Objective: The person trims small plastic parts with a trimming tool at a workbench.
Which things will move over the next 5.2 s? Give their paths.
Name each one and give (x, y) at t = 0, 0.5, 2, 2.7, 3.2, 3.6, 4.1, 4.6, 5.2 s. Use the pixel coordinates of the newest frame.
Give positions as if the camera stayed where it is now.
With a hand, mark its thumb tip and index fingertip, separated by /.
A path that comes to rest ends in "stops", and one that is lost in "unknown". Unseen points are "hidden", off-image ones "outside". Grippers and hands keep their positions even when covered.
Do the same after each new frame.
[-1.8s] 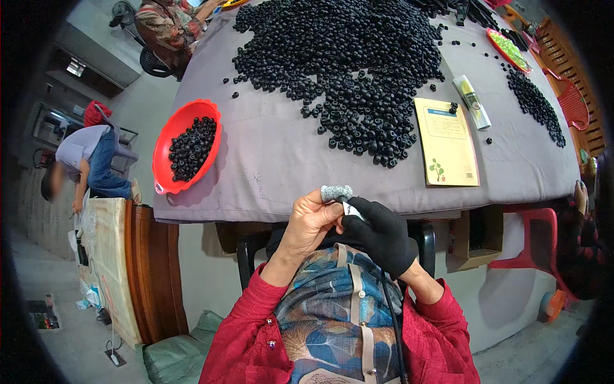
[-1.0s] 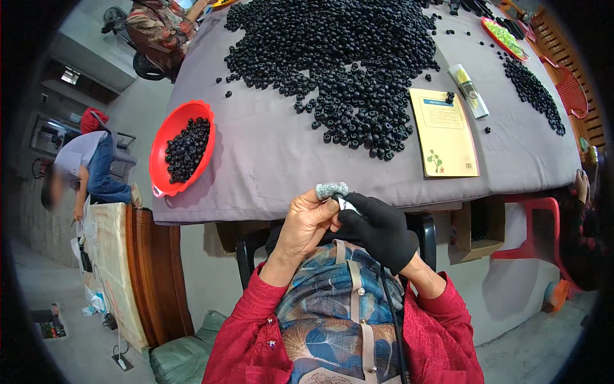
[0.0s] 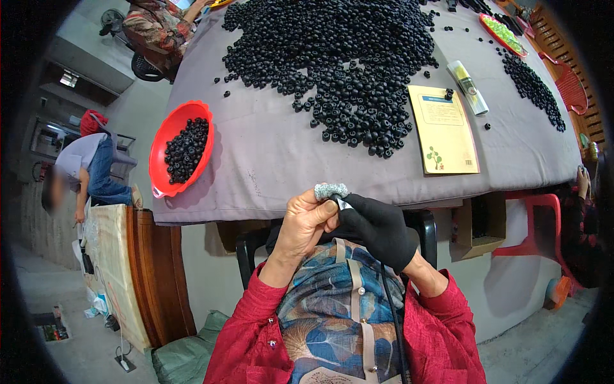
small metal trimming blade: (344, 204) (343, 208) (341, 204) (339, 208) (340, 200) (347, 197) (341, 200) (345, 198) (359, 194)
left hand: (334, 201)/(341, 191) (334, 206)/(342, 196) (336, 204)/(342, 194) (326, 200)/(333, 188) (328, 200)/(335, 194) (194, 162)/(196, 157) (281, 148)/(279, 144) (320, 124)/(313, 121) (337, 203)/(344, 196)
right hand: (346, 218)/(342, 196) (344, 222)/(340, 202) (345, 214)/(339, 210) (342, 221)/(339, 202) (344, 211)/(339, 199) (350, 207)/(349, 197) (341, 215)/(342, 198) (348, 207)/(349, 195) (344, 215)/(350, 187)

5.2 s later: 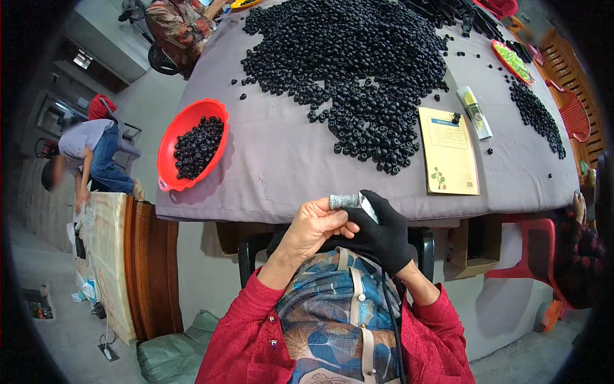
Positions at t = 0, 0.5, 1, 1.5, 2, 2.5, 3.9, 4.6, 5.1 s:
small metal trimming blade: (367, 206) (367, 209) (349, 222) (349, 220) (348, 220) (347, 220) (350, 216) (347, 225) (345, 218)
small black plastic ring: (348, 211) (349, 219) (340, 212) (340, 212) (341, 211) (340, 211) (342, 214) (338, 211) (335, 209)
left hand: (346, 213)/(353, 207) (346, 217)/(351, 211) (339, 216)/(346, 204) (337, 216)/(345, 206) (337, 215)/(344, 207) (336, 215)/(343, 206) (343, 221)/(348, 212) (332, 213)/(341, 203) (335, 212)/(343, 200)
right hand: (351, 225)/(359, 199) (356, 222)/(363, 198) (351, 236)/(351, 212) (352, 235)/(352, 211) (352, 235)/(351, 212) (352, 233)/(349, 212) (352, 229)/(349, 212) (348, 238)/(348, 215) (347, 231)/(348, 212)

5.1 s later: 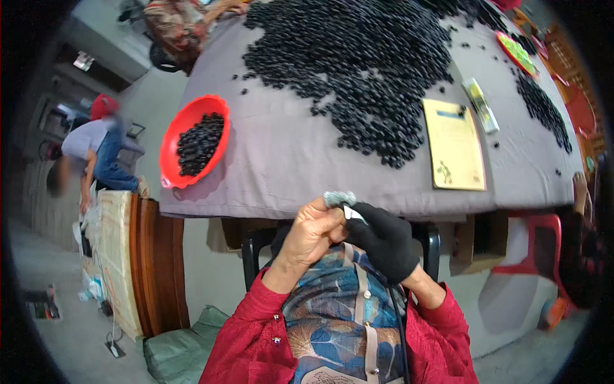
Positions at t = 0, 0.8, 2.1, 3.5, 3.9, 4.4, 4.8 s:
small metal trimming blade: (352, 214) (361, 208) (372, 198) (358, 228) (358, 224) stops
small black plastic ring: hidden hidden (353, 174) (349, 212) stops
left hand: (342, 208)/(350, 196) (228, 143)/(237, 144) (351, 166)/(358, 165) (347, 216)/(355, 201) stops
right hand: (354, 227)/(355, 208) (363, 217)/(364, 206) (372, 209)/(374, 195) (359, 242)/(359, 217) (360, 238)/(361, 213) (361, 234)/(362, 210) (361, 233)/(362, 210)

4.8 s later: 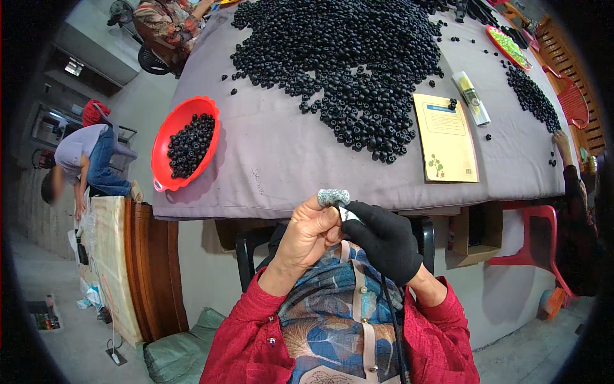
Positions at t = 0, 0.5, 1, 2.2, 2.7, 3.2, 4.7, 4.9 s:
small metal trimming blade: (347, 215) (346, 215) (345, 213) (343, 213) (342, 209) (355, 205) (347, 205) (362, 198)
small black plastic ring: hidden hidden hidden hidden hidden hidden (333, 162) (343, 187)
left hand: (332, 208)/(342, 198) (334, 211)/(342, 201) (335, 211)/(342, 201) (326, 204)/(335, 196) (186, 143)/(179, 140) (359, 159)/(357, 154) (336, 163)/(336, 160) (340, 186)/(348, 180)
right hand: (350, 228)/(349, 205) (349, 227)/(348, 206) (347, 226)/(346, 207) (346, 225)/(343, 205) (346, 219)/(345, 204) (356, 218)/(355, 201) (352, 215)/(349, 202) (358, 207)/(359, 190)

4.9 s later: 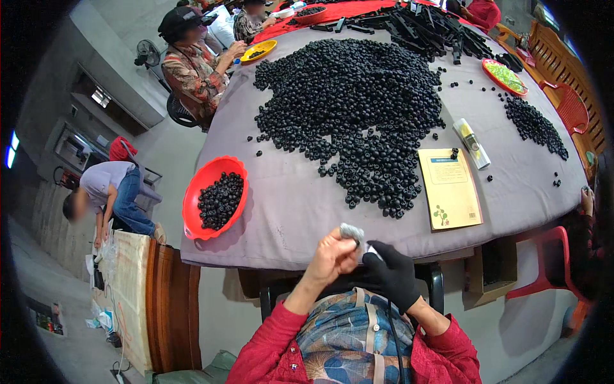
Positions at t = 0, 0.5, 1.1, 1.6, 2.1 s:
small metal trimming blade: (372, 251) (380, 250) (378, 248) (363, 267) (362, 266)
small black plastic ring: (356, 242) (357, 246) (358, 253) (354, 256) (354, 257)
left hand: (353, 242)/(360, 236) (364, 260)/(372, 253) (354, 255)/(360, 250) (351, 259)/(359, 248) (351, 260)/(359, 249)
right hand: (368, 259)/(369, 244) (368, 264)/(369, 244) (374, 259)/(372, 244) (364, 279)/(363, 258) (363, 277)/(362, 258)

